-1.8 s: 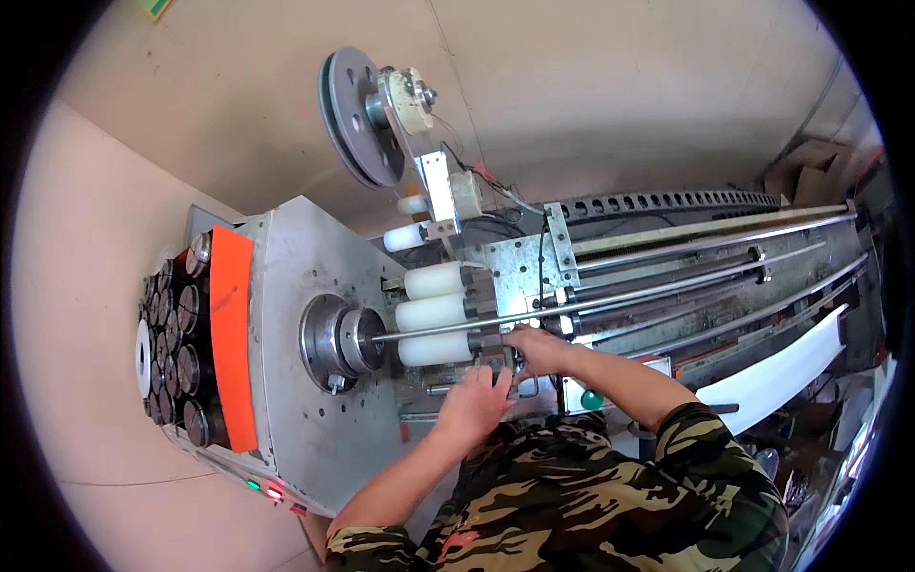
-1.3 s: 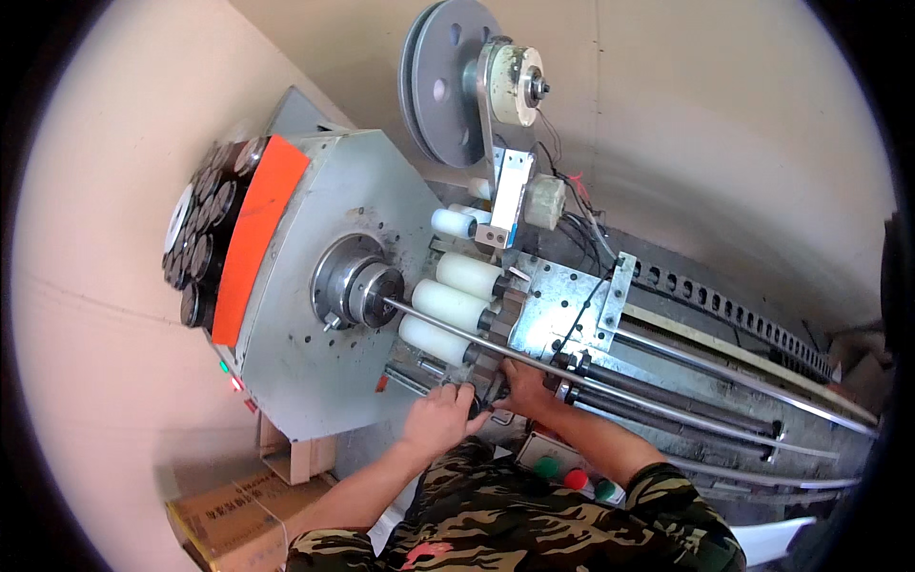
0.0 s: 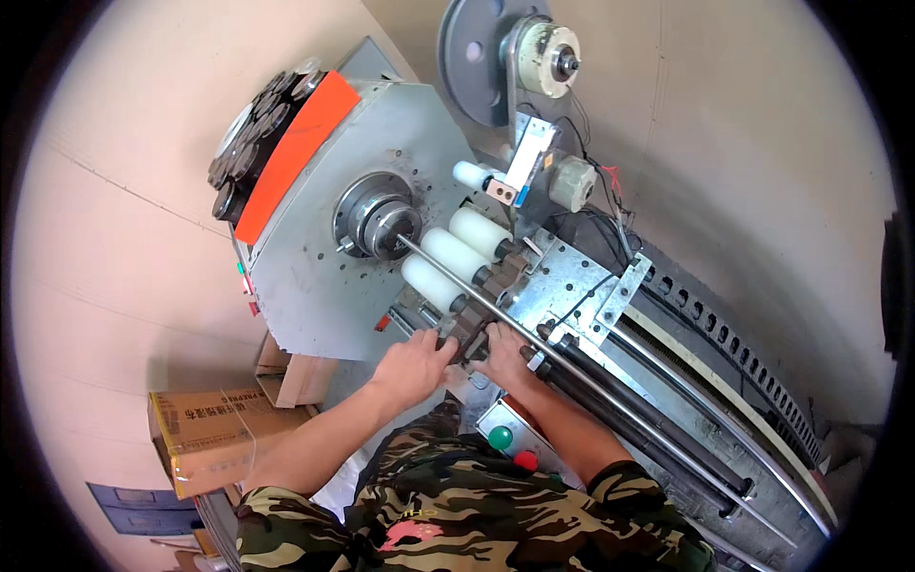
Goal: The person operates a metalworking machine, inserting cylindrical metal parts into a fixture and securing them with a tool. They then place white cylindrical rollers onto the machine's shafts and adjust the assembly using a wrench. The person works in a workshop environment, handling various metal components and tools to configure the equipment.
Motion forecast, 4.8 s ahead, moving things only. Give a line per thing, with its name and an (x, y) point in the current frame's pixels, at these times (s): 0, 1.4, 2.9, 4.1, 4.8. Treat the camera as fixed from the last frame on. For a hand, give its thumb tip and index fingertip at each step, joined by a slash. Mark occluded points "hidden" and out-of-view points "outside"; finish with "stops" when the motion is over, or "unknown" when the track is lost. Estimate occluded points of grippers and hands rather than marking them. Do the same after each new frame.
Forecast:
black round adjustment knob: (443, 347) (449, 343) hidden (459, 358) hidden
left hand: (466, 368)/(439, 345) (466, 374)/(444, 347) (461, 374)/(444, 343) (426, 292)/(462, 246) (422, 289)/(455, 240)
right hand: (476, 362)/(487, 333) (478, 361)/(491, 332) (478, 362)/(492, 332) (478, 370)/(495, 361) (423, 373)/(426, 347)

